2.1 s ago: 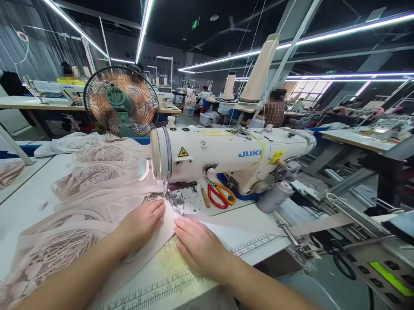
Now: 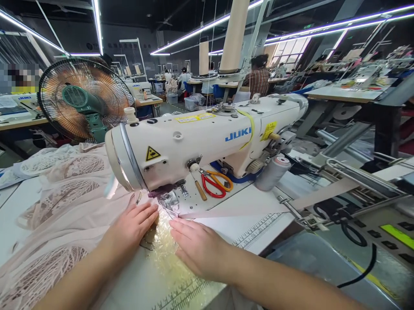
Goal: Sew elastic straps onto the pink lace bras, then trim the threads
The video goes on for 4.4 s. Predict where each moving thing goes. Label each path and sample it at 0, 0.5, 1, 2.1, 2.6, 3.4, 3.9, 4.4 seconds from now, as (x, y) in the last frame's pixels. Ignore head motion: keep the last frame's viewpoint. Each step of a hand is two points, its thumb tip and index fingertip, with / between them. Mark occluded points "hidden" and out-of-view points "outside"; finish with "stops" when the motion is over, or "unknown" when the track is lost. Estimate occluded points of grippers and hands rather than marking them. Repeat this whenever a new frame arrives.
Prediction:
pink lace bra: (71, 248) (68, 259) (71, 223) (73, 195) stops
pink lace bra: hidden hidden outside outside (110, 292) (54, 279) (58, 270) (52, 262)
left hand: (146, 223)/(161, 214) (87, 305)/(94, 272) (92, 265)/(95, 240) outside outside (143, 248)/(160, 241) (160, 232)/(164, 217) (159, 227)/(162, 212)

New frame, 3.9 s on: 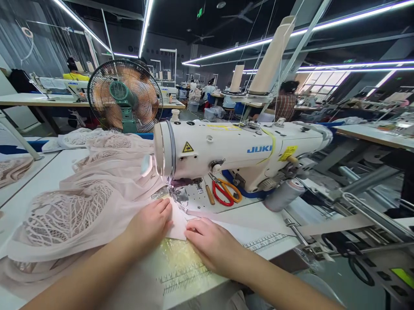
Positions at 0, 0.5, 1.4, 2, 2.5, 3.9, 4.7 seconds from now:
pink lace bra: (81, 226) (77, 218) (81, 212) (79, 212) (77, 225) (130, 230) (127, 229)
left hand: (169, 218)/(173, 207) (169, 214)/(172, 202) (161, 217)/(169, 210) (160, 206)/(164, 197) (125, 215)/(134, 205) unknown
right hand: (197, 243)/(187, 241) (197, 246)/(184, 237) (184, 236)/(178, 228) (184, 236)/(178, 230) outside/(117, 297) (180, 230)/(175, 236) (151, 241)/(154, 223)

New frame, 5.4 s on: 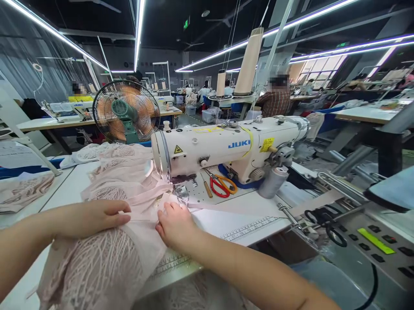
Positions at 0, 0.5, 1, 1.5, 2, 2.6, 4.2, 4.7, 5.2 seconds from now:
pink lace bra: (110, 245) (106, 221) (107, 221) (104, 219) (104, 224) (107, 219) (113, 202) (105, 213) (113, 191)
left hand: (125, 216)/(123, 218) (167, 210)/(174, 205) (168, 199)/(169, 199) (166, 190)/(166, 194) (168, 212)/(174, 206) (172, 211)/(176, 201) (164, 201)/(174, 198) (122, 247)/(126, 229) (127, 221)/(129, 207)
right hand: (155, 226)/(160, 213) (160, 234)/(163, 213) (176, 239)/(173, 220) (177, 239)/(173, 220) (179, 239)/(173, 231) (181, 232)/(175, 223) (179, 229)/(178, 213) (179, 230)/(177, 214) (212, 298)/(206, 291)

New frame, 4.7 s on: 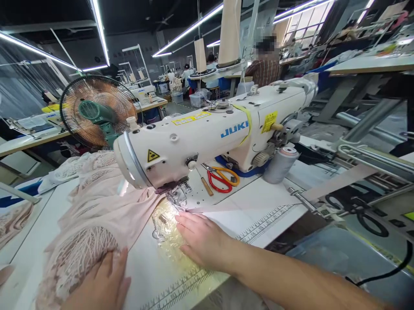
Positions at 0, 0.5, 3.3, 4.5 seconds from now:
pink lace bra: (94, 241) (86, 222) (85, 196) (85, 196)
pink lace bra: hidden hidden (100, 251) (84, 249)
left hand: (118, 279)/(122, 253) (118, 247)/(120, 228) (132, 239)/(144, 226) (170, 216)/(169, 205)
right hand: (179, 247)/(175, 227) outside/(223, 304) (165, 216)/(165, 218) (192, 253)/(183, 242)

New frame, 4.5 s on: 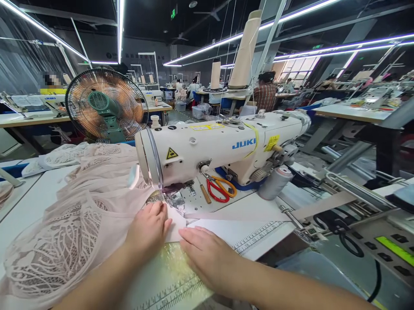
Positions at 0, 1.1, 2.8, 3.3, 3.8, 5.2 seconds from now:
pink lace bra: (74, 239) (74, 236) (108, 309) (119, 263) (113, 227) (81, 262)
left hand: (167, 217)/(166, 207) (150, 226)/(162, 216) unknown
right hand: (188, 257)/(178, 246) (171, 255)/(166, 233) (205, 281)/(196, 284) (175, 235)/(172, 237) (217, 96)/(215, 116) (161, 274)/(156, 252)

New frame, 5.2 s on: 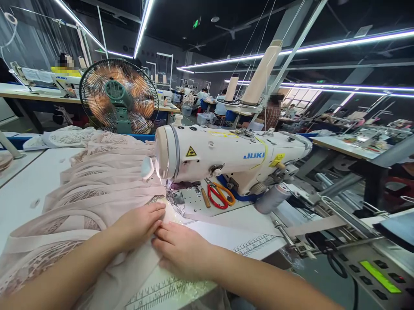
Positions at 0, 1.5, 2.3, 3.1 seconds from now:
pink lace bra: (81, 241) (91, 234) (92, 229) (90, 226)
left hand: (157, 219)/(167, 217) (165, 211)/(169, 211) (165, 209)/(167, 210) (154, 232)/(169, 226)
right hand: (156, 266)/(153, 244) (176, 251)/(177, 251) (175, 249)/(174, 243) (171, 250)/(169, 227)

